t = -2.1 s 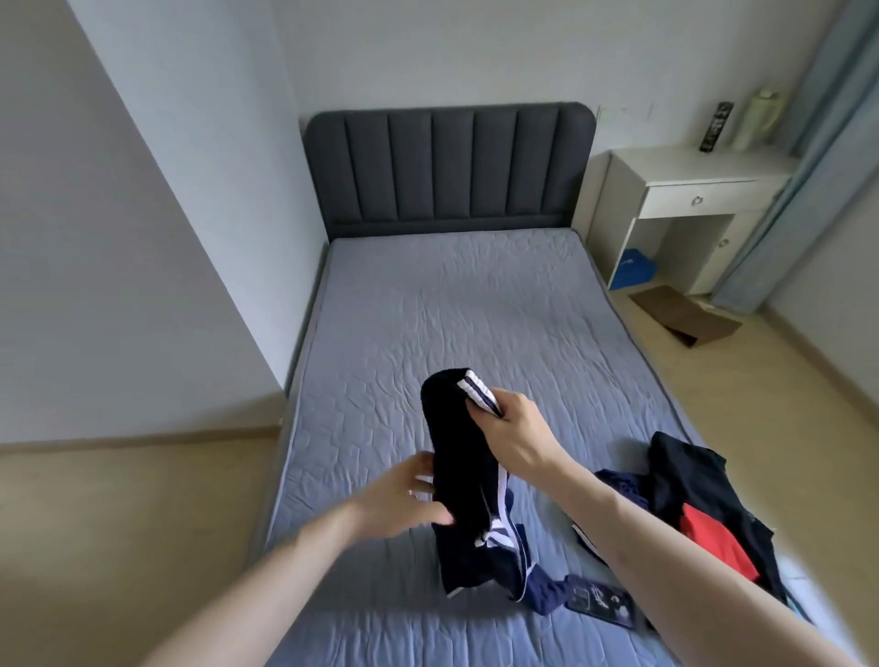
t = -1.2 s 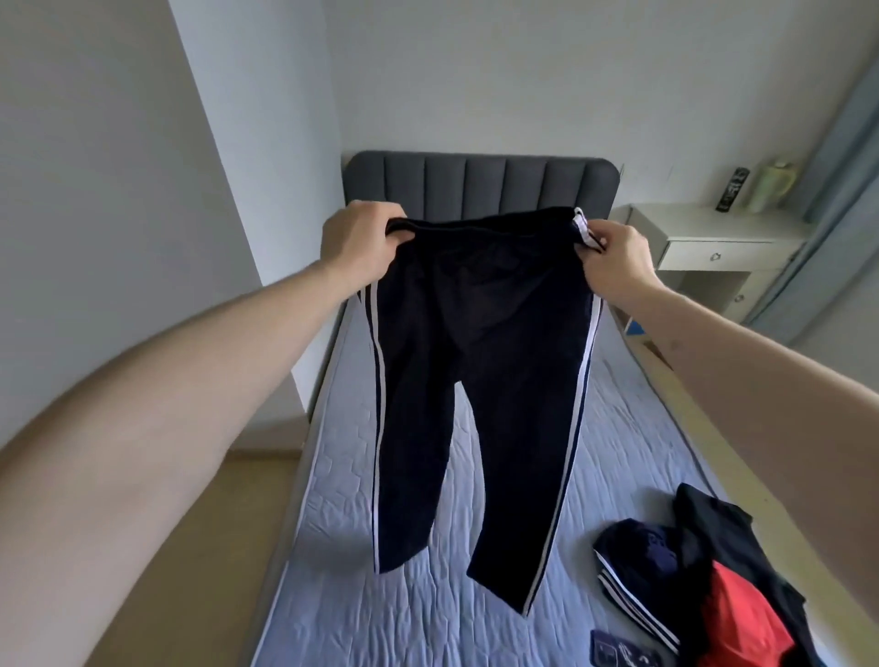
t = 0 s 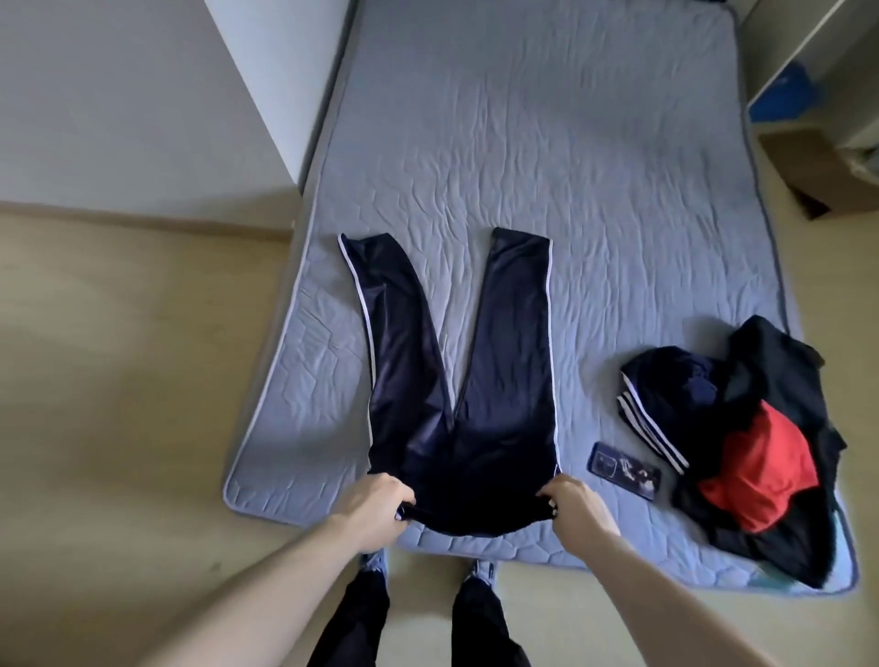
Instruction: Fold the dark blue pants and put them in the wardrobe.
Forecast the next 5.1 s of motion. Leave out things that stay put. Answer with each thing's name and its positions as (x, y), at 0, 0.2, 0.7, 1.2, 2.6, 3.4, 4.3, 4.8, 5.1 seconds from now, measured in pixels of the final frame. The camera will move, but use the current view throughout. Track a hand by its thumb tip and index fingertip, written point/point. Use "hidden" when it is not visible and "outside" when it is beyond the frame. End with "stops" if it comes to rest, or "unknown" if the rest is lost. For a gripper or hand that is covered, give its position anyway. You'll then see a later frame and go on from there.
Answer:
dark blue pants with white stripes: (464, 413) (464, 415) (457, 412) (462, 421) (513, 410) (502, 377) (507, 375) (506, 391) (507, 386)
left hand: (394, 515)/(402, 515) (393, 520)/(413, 522) (400, 538)/(418, 540) (372, 390)/(356, 380) (496, 416)/(498, 402) (443, 289)/(432, 285) (503, 345)/(501, 318) (472, 420)/(458, 379) (473, 477)/(452, 468)
right hand: (573, 513)/(538, 500) (563, 533)/(532, 521) (486, 571)/(478, 549) (379, 534)/(413, 533) (536, 544)/(543, 525) (517, 378)/(512, 378) (534, 383)/(545, 369) (527, 446)/(552, 438) (512, 509)/(529, 521)

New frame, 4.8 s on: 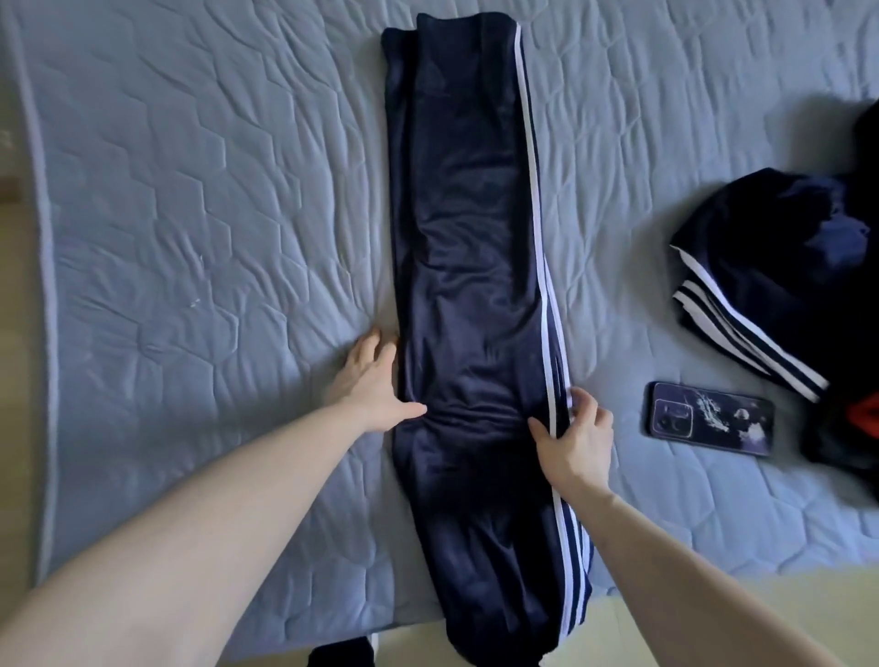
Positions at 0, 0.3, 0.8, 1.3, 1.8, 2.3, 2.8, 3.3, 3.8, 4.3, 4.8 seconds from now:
dark blue pants with white stripes: (474, 337) (472, 331) (469, 382) (468, 416) (461, 313) (462, 265) (465, 266) (468, 427) (465, 340) (466, 321) (469, 339)
left hand: (426, 406)/(389, 338) (447, 519)/(413, 498) (437, 654)/(409, 647) (384, 648)/(378, 608) (372, 301)/(396, 257) (399, 214)/(370, 189) (408, 361)/(403, 367) (395, 561)/(356, 554) (381, 273)/(379, 274) (415, 277)/(365, 270) (421, 309)/(420, 299)
right hand: (532, 424)/(572, 396) (531, 558)/(564, 560) outside (562, 626)/(553, 621) (559, 270)/(524, 279) (533, 205)/(548, 191) (517, 374)/(527, 378) (543, 562)/(563, 568) (578, 270)/(574, 295) (500, 293)/(559, 266) (510, 308)/(528, 293)

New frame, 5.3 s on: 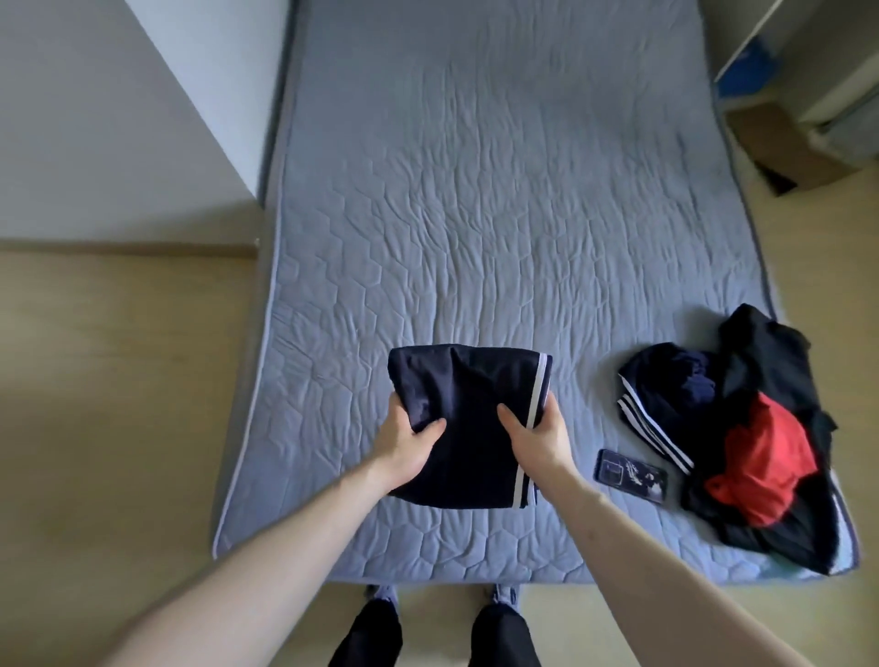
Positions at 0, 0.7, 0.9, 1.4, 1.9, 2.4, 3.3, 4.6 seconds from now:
dark blue pants with white stripes: (467, 426) outside outside hidden hidden hidden hidden hidden
left hand: (441, 417)/(421, 399) outside outside unknown
right hand: (502, 404)/(514, 389) outside outside unknown

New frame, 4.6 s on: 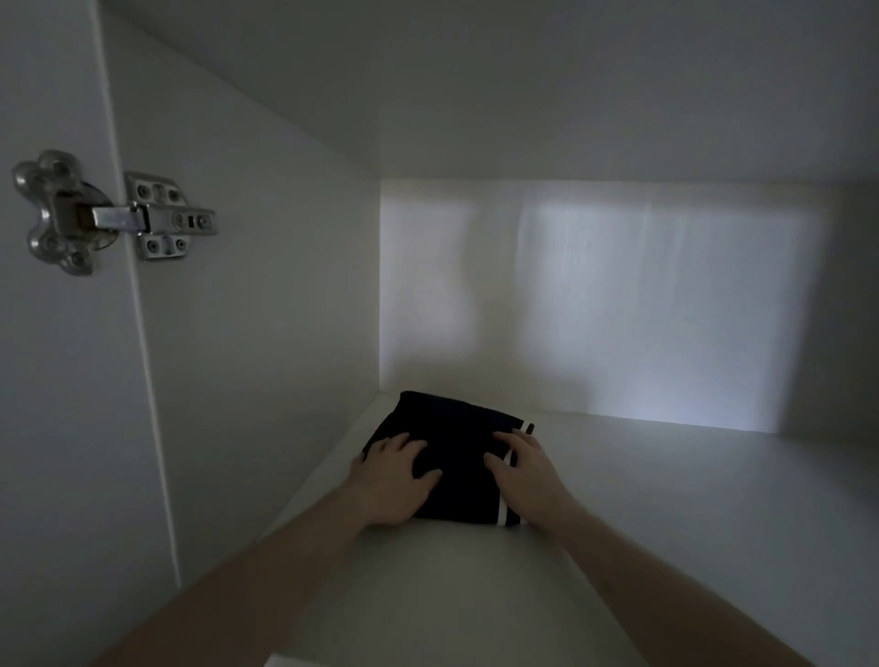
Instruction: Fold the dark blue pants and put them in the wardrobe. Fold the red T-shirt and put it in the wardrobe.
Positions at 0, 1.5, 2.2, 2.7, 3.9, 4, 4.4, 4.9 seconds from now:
left hand: (440, 467)/(423, 437) (413, 629)/(391, 568) unknown
right hand: (486, 452)/(496, 432) (436, 561)/(425, 512) unknown

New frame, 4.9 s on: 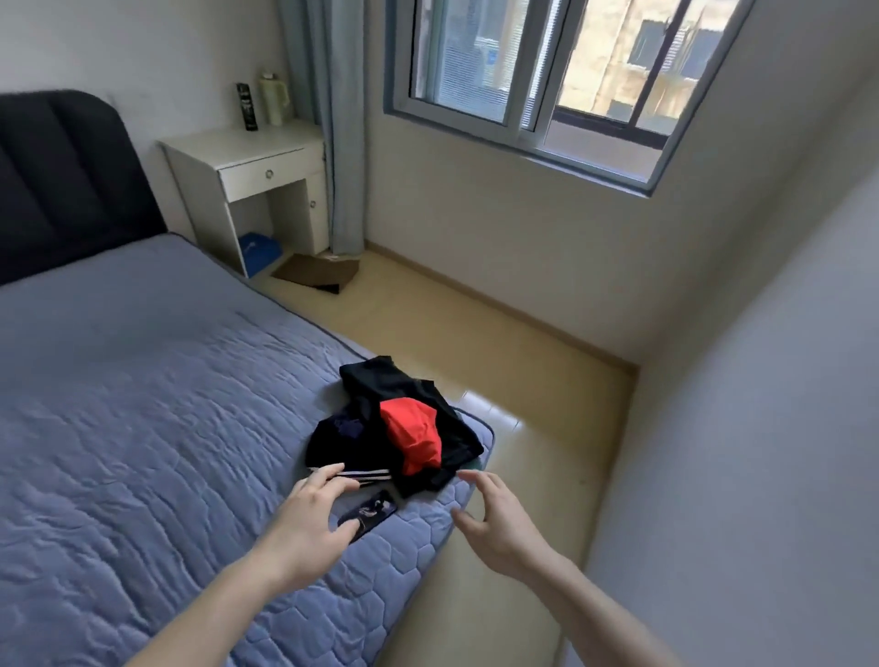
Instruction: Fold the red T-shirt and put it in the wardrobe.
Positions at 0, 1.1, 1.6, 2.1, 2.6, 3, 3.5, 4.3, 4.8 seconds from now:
red T-shirt: (412, 433) (412, 433) (407, 424) (394, 431) (372, 427) (335, 451) (151, 586) (103, 568) (47, 460)
left hand: (356, 518)/(358, 482) (360, 466)/(358, 456) (355, 455)/(352, 447) (366, 459)/(360, 446) (374, 407)/(368, 422) (289, 469)/(273, 458) (66, 517)/(138, 438) outside outside
right hand: (455, 510)/(458, 474) (417, 460)/(417, 436) (430, 450)/(413, 457) (402, 406)/(397, 404) (396, 345)/(385, 336) (380, 381)/(360, 370) (214, 517)/(188, 491) (172, 443)/(197, 425) (187, 362)/(147, 345)

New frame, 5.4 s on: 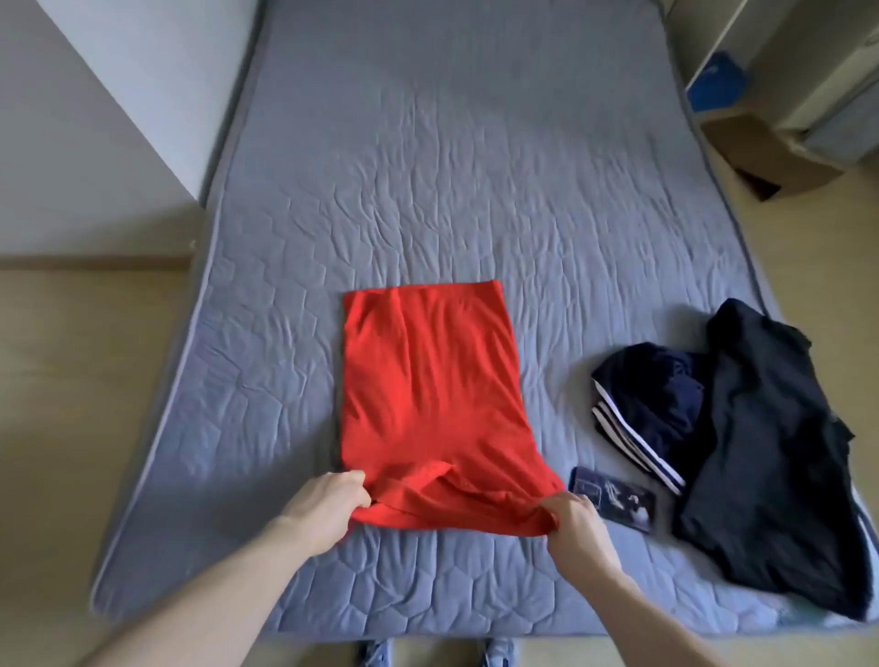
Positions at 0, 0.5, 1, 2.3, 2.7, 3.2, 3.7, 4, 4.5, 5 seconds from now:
red T-shirt: (437, 410) (435, 432) (437, 430) (485, 418) (484, 419) (484, 426) (486, 427) (488, 434) stops
left hand: (335, 499)/(358, 503) (328, 547)/(301, 538) (331, 515)/(331, 517) (486, 507)/(468, 477) (501, 548)/(508, 541) (432, 362)/(398, 360) (479, 291)/(467, 285) (483, 359)/(471, 343) (476, 548)/(466, 549) (448, 572)/(440, 559)
right hand: (567, 536)/(527, 514) (533, 522)/(554, 514) (578, 524)/(575, 530) (536, 461)/(538, 501) (578, 498)/(568, 503) (520, 446)/(528, 429) (534, 455)/(533, 444) (539, 462)/(553, 452) (546, 497)/(555, 502) (543, 498)/(545, 491)

